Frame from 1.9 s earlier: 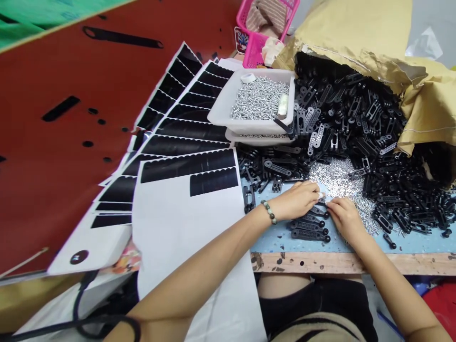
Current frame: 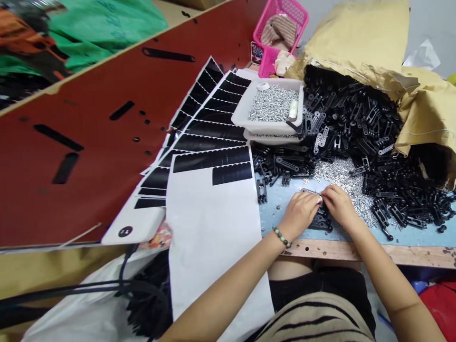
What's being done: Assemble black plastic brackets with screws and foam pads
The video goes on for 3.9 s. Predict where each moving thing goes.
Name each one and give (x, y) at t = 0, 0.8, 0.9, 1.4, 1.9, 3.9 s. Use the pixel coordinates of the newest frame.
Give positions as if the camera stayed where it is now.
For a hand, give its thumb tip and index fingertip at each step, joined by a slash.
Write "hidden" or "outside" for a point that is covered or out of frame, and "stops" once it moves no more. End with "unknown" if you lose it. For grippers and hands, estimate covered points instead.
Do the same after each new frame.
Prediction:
bunch of black plastic brackets: (320, 218) (320, 206) (323, 209) (323, 209) (316, 217) (312, 221)
left hand: (320, 203)/(321, 207) (337, 203)/(343, 197) (349, 199)/(354, 193) (352, 184)/(354, 187) (314, 213)/(314, 214) (317, 228)/(314, 195)
right hand: (324, 196)/(321, 199) (360, 201)/(357, 195) (359, 199)/(355, 198) (358, 201)/(354, 203) (319, 211)/(320, 213) outside

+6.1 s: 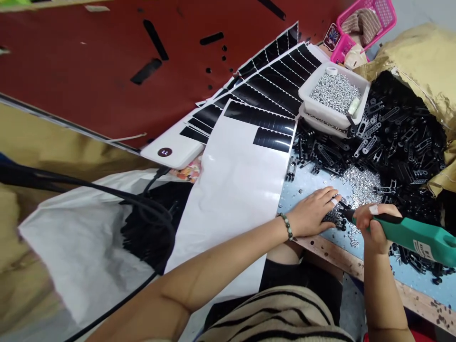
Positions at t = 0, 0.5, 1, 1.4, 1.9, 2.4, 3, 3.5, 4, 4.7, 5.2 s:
green electric screwdriver: (410, 236) (397, 221) (418, 245) (418, 249) (394, 235) (413, 258) hidden hidden (433, 281) stops
left hand: (335, 228)/(343, 199) (335, 228)/(343, 200) (336, 227)/(342, 200) (336, 227)/(343, 202) (336, 227)/(344, 203) (336, 227)/(345, 203) (337, 226)/(345, 204) (336, 225)/(343, 199) (326, 213)/(332, 196) (343, 195)/(340, 196) (342, 200)/(336, 200)
right hand: (371, 222)/(371, 215) (368, 217)/(369, 213) (383, 231)/(382, 225) (379, 235)/(379, 227) (369, 230)/(370, 224) (381, 235)/(384, 226) unknown

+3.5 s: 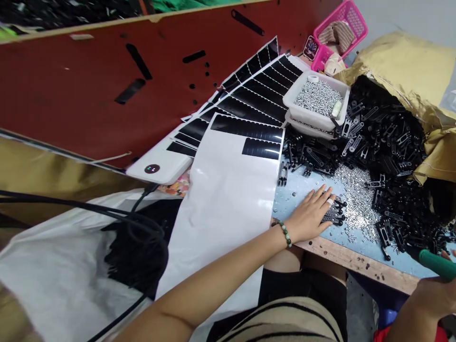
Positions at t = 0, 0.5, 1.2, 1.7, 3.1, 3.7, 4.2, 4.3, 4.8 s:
left hand: (333, 223)/(336, 197) (320, 211)/(324, 195) (336, 193)/(333, 194) (335, 197)/(329, 198) (309, 239)/(320, 230) (315, 242)/(324, 228) (314, 241)/(325, 227) (313, 241)/(325, 228) (318, 242)/(328, 232)

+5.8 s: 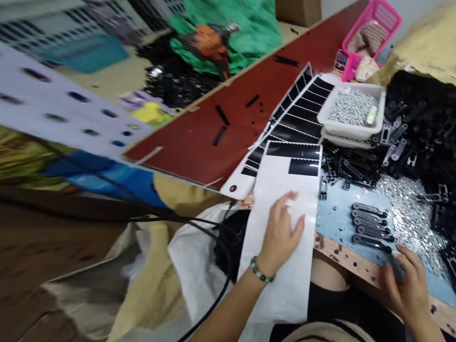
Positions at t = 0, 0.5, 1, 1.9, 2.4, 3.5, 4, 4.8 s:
white foam pad backing sheet: (281, 228) (279, 243) (270, 243) (286, 213) (281, 184) (284, 169) stops
strip of black foam pads: (304, 167) (304, 167) (309, 162) (322, 151) (358, 153) (339, 239) (354, 246) (352, 227)
bunch of black plastic brackets: (370, 227) (370, 227) (370, 227) (370, 227) (370, 227) (370, 227) (370, 227) (369, 215)
left hand: (301, 216)/(300, 195) (270, 198)/(255, 182) (277, 195)/(280, 185) (280, 183)/(285, 167) (270, 128)/(249, 104) (347, 230)/(358, 226) (356, 237)/(371, 239) (360, 221)/(363, 227)
right hand: (387, 266)/(391, 253) (307, 190)/(306, 170) (299, 190)/(291, 172) (324, 136)/(335, 152) (365, 142)/(369, 161) (388, 219)/(390, 229) (383, 225)/(384, 237) (371, 231)/(368, 223)

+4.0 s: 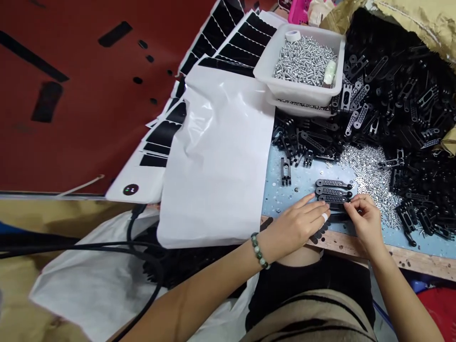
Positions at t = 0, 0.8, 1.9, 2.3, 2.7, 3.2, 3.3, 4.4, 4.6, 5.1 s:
strip of black foam pads: (318, 231) (314, 213) (315, 220) (319, 216) (297, 209) (309, 215) (311, 215) (310, 208) (310, 207) (314, 204)
left hand: (320, 221)/(336, 220) (323, 205)/(327, 209) (310, 214)/(329, 209) (313, 210)/(329, 204) (308, 199)/(320, 190) (305, 208)/(324, 197) (304, 206)/(325, 196) (306, 201)/(322, 190) (305, 201)/(322, 189) (304, 201)/(326, 186)
right hand: (347, 203)/(349, 213) (336, 212)/(332, 205) (339, 195)/(342, 207) (337, 198)/(349, 201) (339, 197)/(334, 196) (336, 189)/(334, 193) (336, 189)/(335, 193) (336, 181)/(334, 183) stops

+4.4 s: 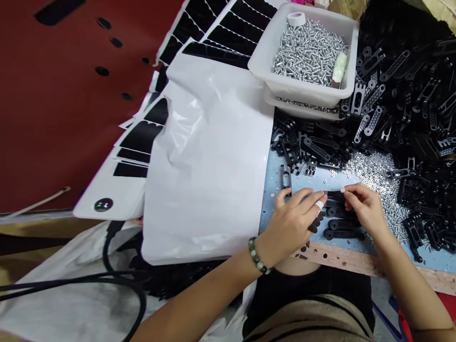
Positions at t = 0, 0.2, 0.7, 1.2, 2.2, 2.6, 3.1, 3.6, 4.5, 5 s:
strip of black foam pads: (316, 223) (315, 223) (320, 220) (319, 218) (324, 217) (292, 215) (306, 232) (319, 248) (325, 269) (322, 272)
bunch of black plastic brackets: (341, 215) (341, 215) (341, 215) (343, 216) (348, 213) (333, 224) (330, 231) (336, 215) stops
left hand: (311, 214)/(328, 202) (309, 214)/(328, 201) (308, 214)/(332, 198) (321, 213)/(334, 197) (344, 233)/(345, 205) (312, 216)/(316, 201) (319, 220)/(337, 198) (329, 243)/(333, 216) (326, 260)/(339, 240) (319, 265)/(337, 243)
right hand: (344, 192)/(341, 194) (344, 192)/(341, 194) (344, 192)/(343, 195) (352, 194)/(359, 184) (376, 236)/(376, 206) (347, 195)/(342, 205) (330, 225)/(320, 217) (355, 227)/(356, 224) (352, 229)/(354, 228) (352, 230)/(353, 228)

